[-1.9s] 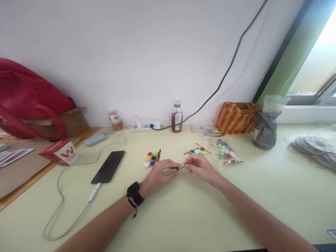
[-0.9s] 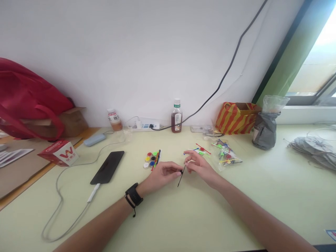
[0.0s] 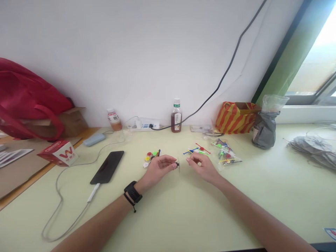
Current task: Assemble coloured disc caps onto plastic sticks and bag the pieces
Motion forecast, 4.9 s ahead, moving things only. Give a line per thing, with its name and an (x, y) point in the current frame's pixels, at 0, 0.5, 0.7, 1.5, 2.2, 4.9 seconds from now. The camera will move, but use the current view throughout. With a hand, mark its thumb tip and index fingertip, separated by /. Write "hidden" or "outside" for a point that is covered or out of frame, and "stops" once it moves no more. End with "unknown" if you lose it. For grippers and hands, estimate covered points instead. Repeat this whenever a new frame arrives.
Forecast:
black arrow stick with disc cap: (178, 165) (173, 158) (171, 158) (176, 168) stops
red arrow stick with disc cap: (202, 148) (200, 146) (196, 150) (182, 168) (185, 166) (181, 166)
green arrow stick with disc cap: (201, 153) (197, 159) (195, 161) (188, 172) (188, 168) (188, 168)
yellow arrow stick with disc cap: hidden (195, 155) (194, 159) (188, 179) hidden (188, 175)
blue arrow stick with disc cap: (191, 151) (190, 153) (188, 157) (180, 186) (181, 176) (173, 175)
left hand: (177, 166)/(177, 162) (171, 156)/(174, 155) (167, 152)/(172, 155) (182, 181)/(183, 165) (180, 174)/(184, 166) unknown
right hand: (188, 158)/(192, 165) (195, 158)/(191, 150) (194, 160)/(187, 154) (187, 196)/(178, 159) (183, 174)/(181, 168) (188, 147)/(186, 144)

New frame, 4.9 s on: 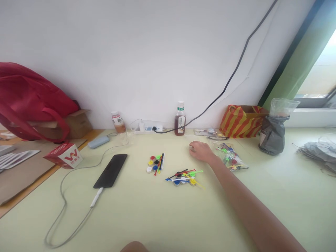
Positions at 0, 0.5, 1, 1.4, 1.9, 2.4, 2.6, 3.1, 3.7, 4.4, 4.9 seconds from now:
small clear plastic bag: (192, 148) (193, 146) (205, 133) (190, 138) (196, 149) (186, 143) (187, 144) (187, 142) (187, 142) stops
right hand: (192, 150)/(190, 148) (195, 145)/(192, 146) (207, 127)/(208, 131) (193, 137)/(191, 138) (193, 134)/(193, 128) (196, 150)/(189, 139) (198, 156)/(189, 148) (202, 144)/(202, 142) (204, 134)/(206, 136) (200, 136)/(203, 136) (200, 134)/(194, 136)

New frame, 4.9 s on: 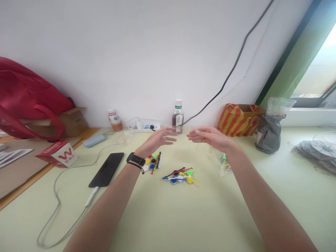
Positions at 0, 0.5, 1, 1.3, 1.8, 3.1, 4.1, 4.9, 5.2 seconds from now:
black arrow stick with disc cap: (175, 172) (175, 172) (175, 172) (175, 172) (175, 172) (175, 168) (198, 127) (191, 139) (180, 149)
small clear plastic bag: (186, 140) (187, 146) (185, 147) (186, 151) (184, 157) (167, 141) (177, 143) (181, 147) (179, 149)
left hand: (168, 127)/(176, 130) (163, 126)/(185, 139) (154, 122)/(190, 137) (164, 127)/(189, 141) (183, 176)/(197, 156) (168, 146)/(174, 136) (175, 152)/(179, 140) (182, 153)/(189, 146) (181, 153)/(188, 147)
right hand: (197, 132)/(191, 135) (206, 140)/(177, 142) (220, 133)/(169, 142) (218, 157)/(174, 156) (205, 193)/(176, 167) (176, 171)/(176, 174) (201, 126)/(202, 126) (193, 131)/(194, 132) (195, 130)/(193, 133)

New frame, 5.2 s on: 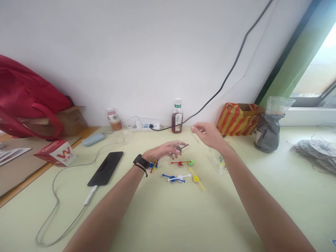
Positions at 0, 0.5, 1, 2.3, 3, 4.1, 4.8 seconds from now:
black arrow stick with disc cap: (179, 148) (164, 153) (163, 153) (172, 155) (168, 154) hidden hidden
red arrow stick with disc cap: (180, 163) (180, 164) (190, 148) (179, 151) (173, 151) (173, 143) (170, 141)
green arrow stick with disc cap: (191, 163) (191, 163) (191, 163) (191, 163) (191, 163) (196, 123) (177, 147)
small clear plastic bag: (178, 148) (169, 150) (167, 150) (176, 151) (173, 149) (179, 142) (176, 142)
left hand: (180, 152)/(187, 146) (172, 148)/(179, 145) (172, 148)/(178, 147) (178, 150)/(187, 148) (175, 141)/(179, 150) (182, 147)/(178, 147) (178, 146)/(176, 144)
right hand: (194, 129)/(192, 132) (191, 165)/(189, 164) (196, 143)/(195, 144) (185, 135)/(183, 142) (197, 137)/(194, 138) (208, 117)/(206, 117) (196, 145)/(197, 145)

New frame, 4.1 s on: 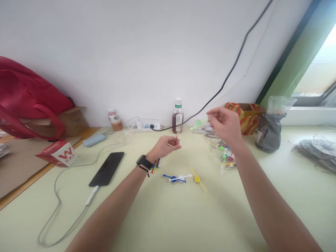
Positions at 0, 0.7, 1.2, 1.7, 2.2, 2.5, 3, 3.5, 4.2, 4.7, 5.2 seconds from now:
red arrow stick with disc cap: (174, 143) (172, 141) (169, 140) (172, 141) (176, 144) (176, 143) (184, 149) (183, 150) hidden hidden hidden
green arrow stick with disc cap: (198, 123) (178, 147) (175, 149) (177, 150) (182, 153) (184, 152) (187, 152) hidden hidden hidden hidden
yellow arrow stick with disc cap: (197, 179) (197, 179) (199, 177) (197, 126) (191, 145) (189, 150) (188, 147) (185, 145) (188, 149) stops
small clear plastic bag: (180, 142) (177, 142) (175, 142) (179, 142) (184, 146) (184, 147) (183, 148) (183, 146) (181, 149) (187, 147) (186, 147)
left hand: (183, 147)/(179, 147) (179, 146)/(177, 144) (177, 144)/(176, 141) (179, 145)/(179, 142) (183, 149)/(183, 144) (183, 148)/(183, 143) (184, 157)/(184, 143) (186, 157)/(187, 146) (185, 158)/(182, 156) (190, 157)/(190, 153) (189, 151)/(188, 150)
right hand: (209, 117)/(207, 117) (198, 145)/(199, 145) (198, 170)/(195, 168) (204, 120)/(206, 120) (192, 132)/(193, 132) (189, 143)/(192, 145) (191, 137)/(191, 140) (187, 139)/(187, 141) (183, 154)/(185, 152) (192, 137)/(191, 138) (188, 135)/(193, 136)

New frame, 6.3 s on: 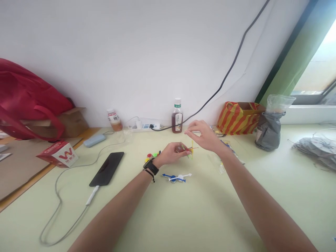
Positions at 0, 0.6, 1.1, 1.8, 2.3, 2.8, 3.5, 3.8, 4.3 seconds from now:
yellow arrow stick with disc cap: (191, 149) (185, 147) (185, 148) (186, 149) (186, 149) (186, 149) hidden hidden hidden
blue arrow stick with disc cap: (173, 178) (173, 178) (172, 170) (190, 127) (189, 134) (183, 143) (181, 151) stops
white arrow stick with disc cap: (181, 176) (181, 176) (180, 173) (195, 131) (191, 136) (187, 141) (185, 143) (181, 145) hidden
left hand: (191, 154)/(188, 153) (182, 158)/(183, 148) (182, 159)/(184, 146) (186, 159)/(184, 146) (185, 159)/(185, 146) (185, 158)/(187, 149) (184, 158)/(185, 147) (187, 156)/(184, 154) (185, 147)/(182, 135)
right hand: (186, 132)/(184, 135) (176, 176)/(176, 170) (181, 174)/(181, 175) (195, 130)/(196, 131) (198, 138)/(197, 140) (193, 141)/(193, 147) (190, 139)/(187, 144) (189, 141)/(184, 142) (186, 139)/(193, 148)

